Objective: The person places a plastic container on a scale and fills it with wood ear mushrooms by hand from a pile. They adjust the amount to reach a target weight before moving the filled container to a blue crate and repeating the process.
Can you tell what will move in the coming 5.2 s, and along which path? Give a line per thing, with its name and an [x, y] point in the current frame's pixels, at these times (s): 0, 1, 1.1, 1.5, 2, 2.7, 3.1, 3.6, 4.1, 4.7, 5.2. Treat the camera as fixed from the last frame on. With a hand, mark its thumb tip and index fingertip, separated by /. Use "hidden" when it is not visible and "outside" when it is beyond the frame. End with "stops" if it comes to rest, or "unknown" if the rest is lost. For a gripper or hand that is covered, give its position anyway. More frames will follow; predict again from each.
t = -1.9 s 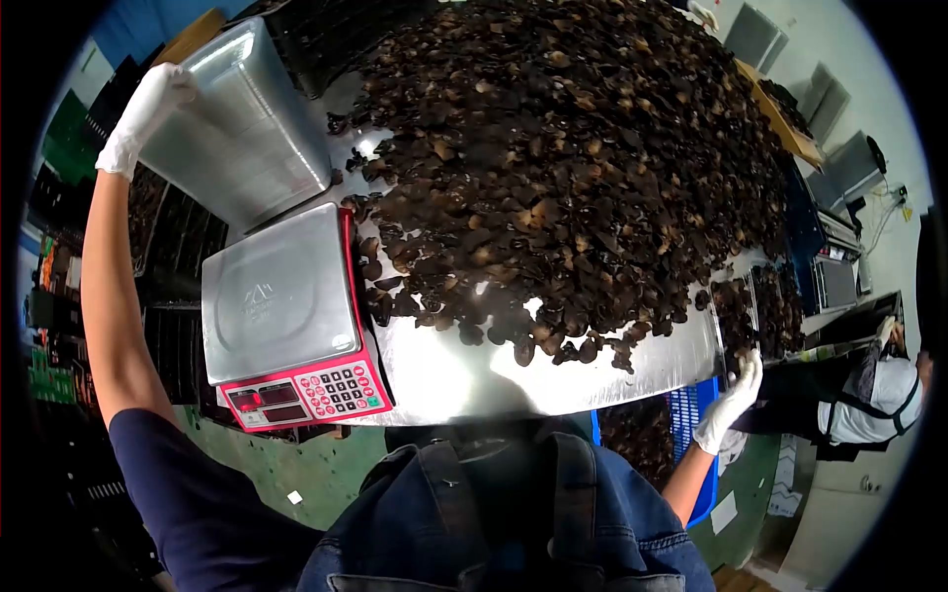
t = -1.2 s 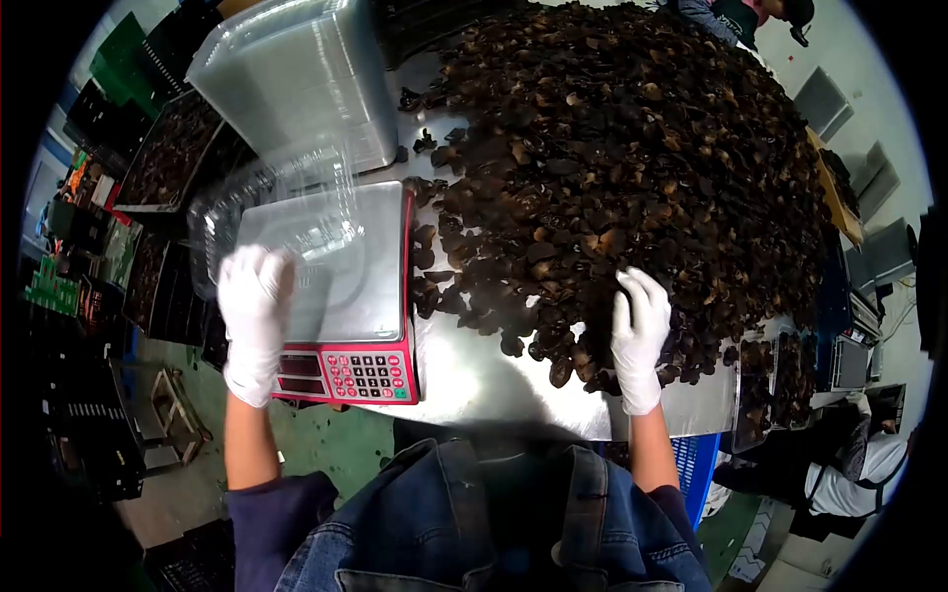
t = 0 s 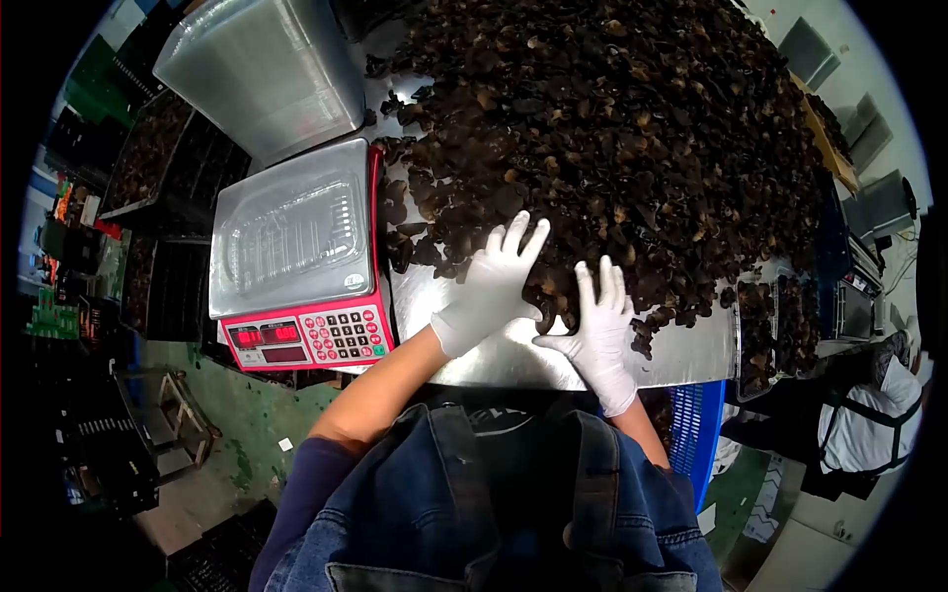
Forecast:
handful of wood ear mushrooms: hidden hidden hidden hidden [574, 312] [566, 275] [347, 203] [297, 224] [283, 224] stops
left hand: [531, 308]/[540, 224] [525, 298]/[528, 224] [521, 300]/[522, 240] [508, 304]/[506, 243] [539, 332]/[547, 242] [548, 284]/[557, 250] [319, 223]/[309, 184] [264, 259]/[247, 207] [244, 238]/[236, 186] [194, 226]/[209, 191] [450, 275]/[457, 250]
right hand: [542, 340]/[583, 265] [543, 321]/[582, 249] [544, 298]/[574, 241] [589, 269]/[591, 258] [577, 349]/[618, 262] [566, 288]/[569, 252] [348, 217]/[327, 178] [309, 243]/[297, 174] [311, 241]/[289, 175] [482, 245]/[481, 194] [532, 260]/[514, 235]

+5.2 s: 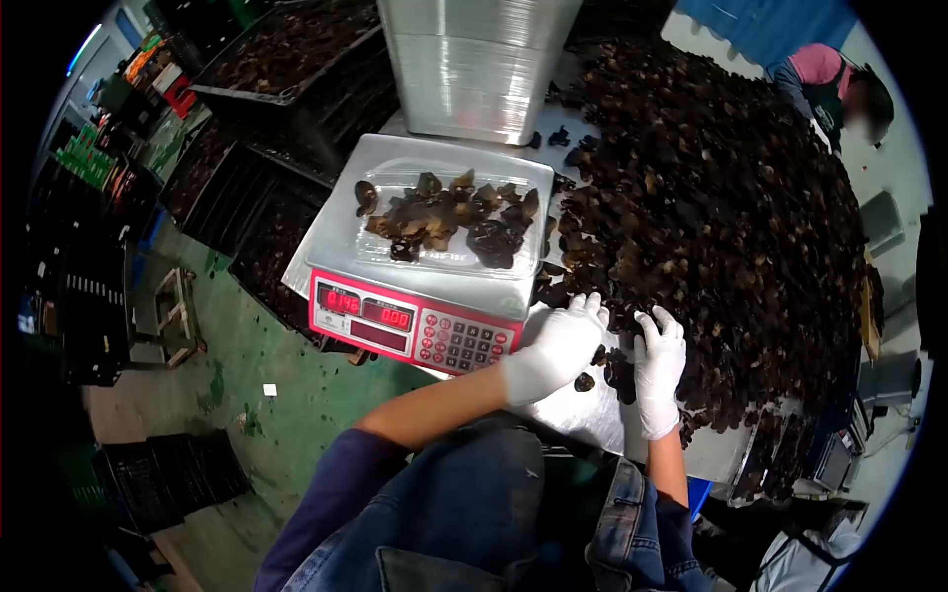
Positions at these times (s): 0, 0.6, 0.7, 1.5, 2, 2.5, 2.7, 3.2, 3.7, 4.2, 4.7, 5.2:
small clump of wood ear mushrooms: [619, 376] [619, 376] [619, 376] [619, 376] [618, 372] [623, 371] [623, 367] [626, 366] [651, 344] [593, 252] [493, 210] hidden
left hand: [585, 330]/[597, 311] [529, 269]/[534, 249] [432, 195]/[441, 180] [310, 217]/[310, 180] [495, 327]/[506, 313] [589, 376]/[600, 353] [599, 365]/[607, 359] [626, 306]/[633, 302] [635, 300]/[634, 297] [399, 200]/[397, 189] [385, 246]/[366, 194] [303, 233]/[296, 194]
right hand: [643, 340]/[642, 316] [650, 305]/[651, 303] [647, 298]/[651, 296] [584, 248]/[581, 231] [633, 379]/[639, 364] [609, 388]/[640, 356] [624, 377]/[637, 363] [628, 375]/[640, 359] [645, 347]/[655, 333] [588, 265]/[601, 241] [500, 239]/[503, 174] [571, 242]/[576, 202]

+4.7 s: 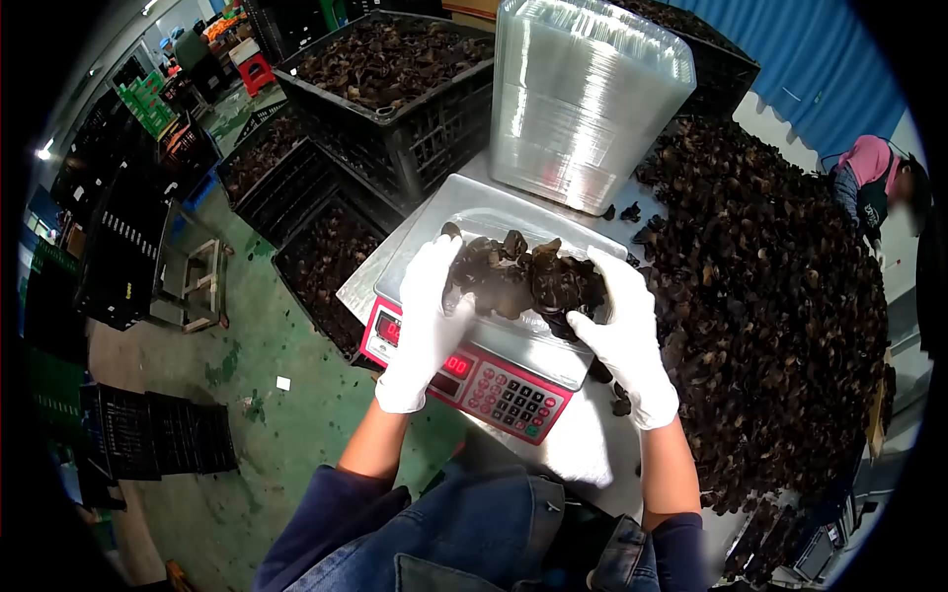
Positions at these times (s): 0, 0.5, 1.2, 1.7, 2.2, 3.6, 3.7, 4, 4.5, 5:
clear plastic tray: [520, 278] [520, 278] [606, 339] [745, 495] [774, 552] [773, 548] [782, 545] stops
clear plastic tray: hidden hidden hidden hidden hidden outside outside outside [482, 264] [488, 259]
left hand: [462, 295]/[457, 243] [383, 264]/[381, 221] [552, 300]/[539, 265] [754, 466]/[767, 429] [707, 363]/[718, 336] [644, 52]/[639, 54] [630, 27]/[627, 30] [652, 85]/[679, 80] [600, 413]/[629, 397] [662, 492]/[700, 448]
right hand: [578, 316]/[593, 255] [635, 326]/[647, 290] [687, 360]/[669, 343] [749, 542]/[748, 536] outside/[762, 587] outside/[764, 588] [770, 580]/[776, 575] [685, 523]/[701, 519] [688, 582]/[695, 581] [698, 492]/[714, 480]

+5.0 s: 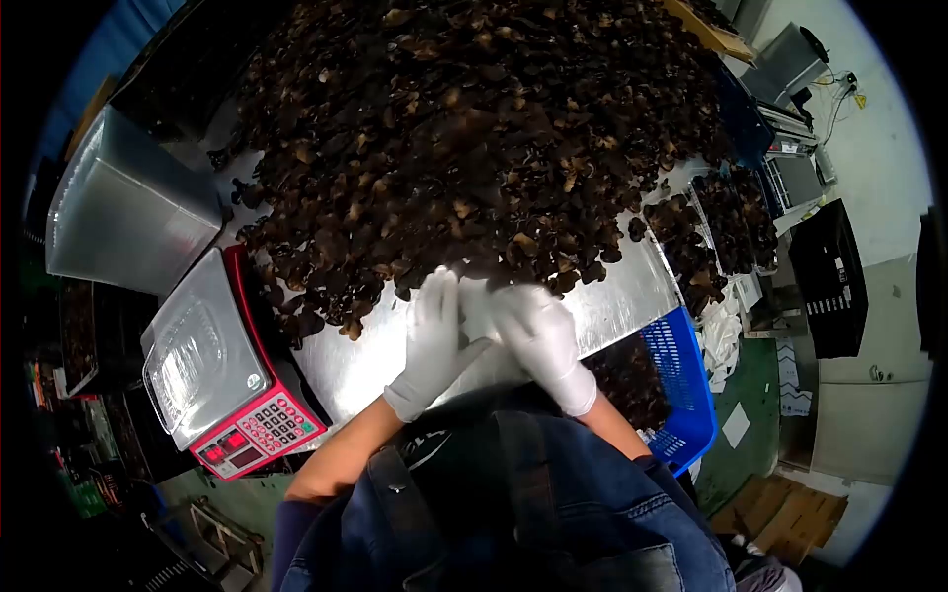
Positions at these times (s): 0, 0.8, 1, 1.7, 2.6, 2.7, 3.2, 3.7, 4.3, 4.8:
handful of wood ear mushrooms: hidden [493, 305] [472, 321] [497, 312] [503, 300] [495, 302] [170, 367] [166, 367] [181, 353] [181, 353]
left hand: [485, 341]/[453, 276] [479, 347]/[433, 280] [484, 347]/[436, 282] [507, 334]/[462, 267] [484, 315]/[482, 284] [477, 318]/[471, 290] [181, 387]/[156, 360] [181, 396]/[139, 351] [158, 388]/[127, 363] [354, 353]/[341, 318]
right hand: [503, 313]/[503, 287] [500, 274]/[513, 237] [472, 313]/[463, 282] [483, 300]/[510, 234] [488, 307]/[495, 285] [475, 312]/[481, 289] [163, 386]/[147, 360] [178, 377]/[159, 319] [479, 239]/[483, 240] [591, 312]/[587, 304]

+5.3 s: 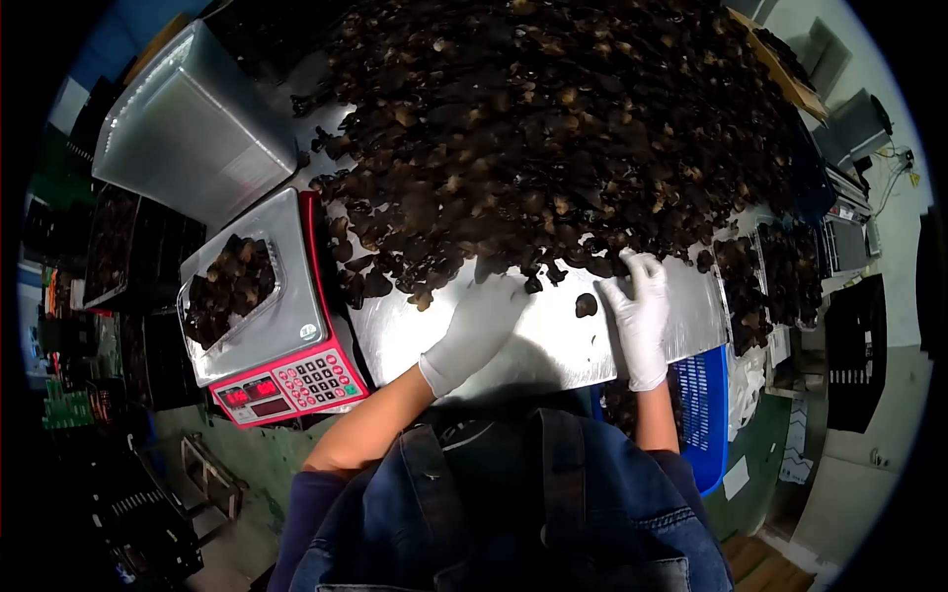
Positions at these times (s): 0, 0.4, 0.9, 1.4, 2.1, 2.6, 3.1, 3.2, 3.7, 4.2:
left hand: [510, 310]/[521, 293] [498, 291]/[491, 253] [486, 337]/[471, 279] [487, 324]/[484, 308] [200, 302]/[187, 294] [211, 302]/[178, 274] [202, 305]/[175, 282] [171, 330]/[150, 314] [148, 372]/[136, 362] [174, 329]/[165, 319]
right hand: [608, 284]/[624, 258] [559, 274]/[576, 243] [558, 329]/[603, 277] [567, 334]/[559, 317] [235, 287]/[226, 277] [292, 293]/[277, 252] [566, 345]/[571, 336] [645, 392]/[645, 388] [541, 293]/[547, 286] [519, 315]/[528, 287]

